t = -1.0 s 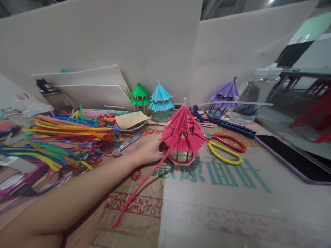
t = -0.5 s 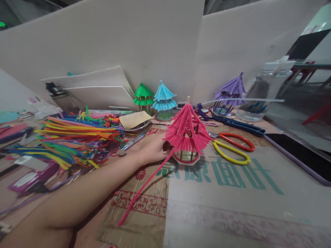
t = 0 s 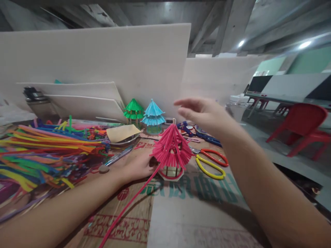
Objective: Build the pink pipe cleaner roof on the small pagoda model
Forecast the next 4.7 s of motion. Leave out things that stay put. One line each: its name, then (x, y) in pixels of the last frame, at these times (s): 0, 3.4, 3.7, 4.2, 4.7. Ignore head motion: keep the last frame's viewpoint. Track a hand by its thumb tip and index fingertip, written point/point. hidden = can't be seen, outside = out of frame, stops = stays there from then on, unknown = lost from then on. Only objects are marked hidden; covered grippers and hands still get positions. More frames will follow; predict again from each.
pink-roofed pagoda model: (172, 151) (170, 145) stops
scissors with yellow and red handles: (206, 159) (217, 158) (209, 159) stops
long pink pipe cleaner: (127, 205) (139, 205) (140, 205) (150, 198) (143, 211)
left hand: (165, 167)/(165, 160) (164, 151)/(161, 154) (164, 151)/(162, 153) (159, 141)/(151, 145) (163, 149)/(164, 131)

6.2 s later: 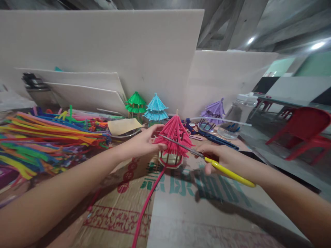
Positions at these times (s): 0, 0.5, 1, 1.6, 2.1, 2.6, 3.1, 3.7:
scissors with yellow and red handles: (208, 161) (215, 147) (210, 151) (204, 156) (207, 157) (211, 157) stops
left hand: (168, 146)/(166, 127) (172, 149)/(167, 124) (176, 140)/(181, 125) (171, 142)/(170, 136) (174, 143)/(167, 136) (173, 146)/(167, 135) (168, 142)/(172, 133) (170, 143)/(172, 137)
right hand: (199, 167)/(192, 160) (206, 147)/(209, 143) unknown

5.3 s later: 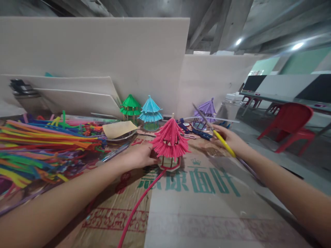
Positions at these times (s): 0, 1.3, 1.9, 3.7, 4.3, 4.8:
scissors with yellow and red handles: (217, 134) (224, 160) (202, 157) (222, 162) (212, 163) (213, 161)
right hand: (209, 140)/(207, 129) (218, 168)/(208, 165) (193, 157)/(196, 151) (221, 181)/(202, 165) (212, 173)/(198, 170) (206, 170)/(200, 167)

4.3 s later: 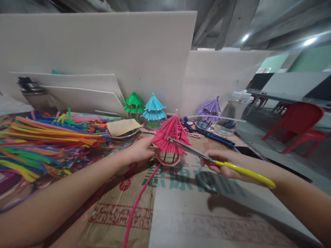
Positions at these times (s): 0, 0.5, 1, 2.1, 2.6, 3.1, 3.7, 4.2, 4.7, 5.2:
pink-roofed pagoda model: (171, 138) (171, 138) (172, 139) (184, 147) (180, 145) (178, 143) (181, 144) stops
scissors with yellow and red handles: (220, 163) (219, 160) (215, 160) (223, 169) (232, 164) (239, 160) (230, 161) (226, 161) (226, 161) (229, 159)
left hand: (162, 152)/(167, 144) (164, 141)/(165, 122) (167, 139)/(167, 122) (182, 156)/(181, 127) (179, 152)/(178, 123) (177, 147)/(175, 123) (179, 150)/(178, 126) (178, 150)/(176, 124) (173, 142)/(174, 123) (176, 143)/(175, 124)
right hand: (219, 174)/(204, 169) (213, 169)/(206, 167) (211, 164)/(204, 168) (224, 188)/(210, 175) unknown

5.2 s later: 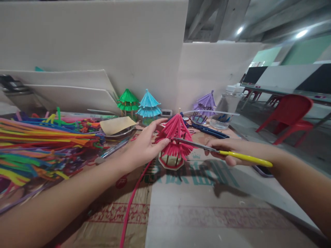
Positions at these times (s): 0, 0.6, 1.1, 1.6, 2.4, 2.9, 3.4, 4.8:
scissors with yellow and red handles: (222, 152) (220, 154) (216, 155) (215, 156) (214, 161) (206, 148) (203, 151) (203, 150)
left hand: (170, 139)/(168, 120) (169, 141)/(170, 128) (169, 141)/(170, 128) (168, 142)/(170, 128) (172, 144)/(168, 124) (169, 140)/(164, 120) (170, 141)/(164, 117) (173, 145)/(173, 122)
right hand: (230, 165)/(207, 158) (229, 166)/(208, 160) (223, 169)/(205, 161) (223, 171)/(203, 161) (207, 171)/(204, 160) (201, 146)/(200, 139) (199, 146)/(197, 140) (199, 146)/(196, 139)

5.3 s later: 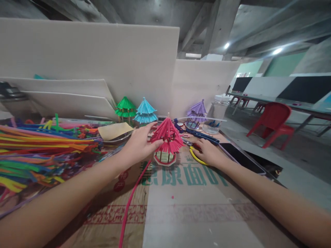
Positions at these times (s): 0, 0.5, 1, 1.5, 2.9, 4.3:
pink-roofed pagoda model: (167, 141) (167, 140) (167, 140) (167, 140) (159, 141) (159, 140)
long pink pipe cleaner: (129, 203) (127, 207) (104, 174) hidden hidden hidden
blue hot glue gun: (178, 126) (178, 126) (178, 126) (178, 126) hidden (192, 116)
left hand: (162, 139)/(158, 123) (149, 162)/(140, 164) (134, 134)/(136, 136) (171, 112)/(168, 116) (162, 111)/(161, 116) (161, 112)/(159, 117)
right hand: (192, 149)/(192, 145) (192, 149)/(192, 145) (196, 139)/(196, 140) (189, 127)/(192, 127) unknown

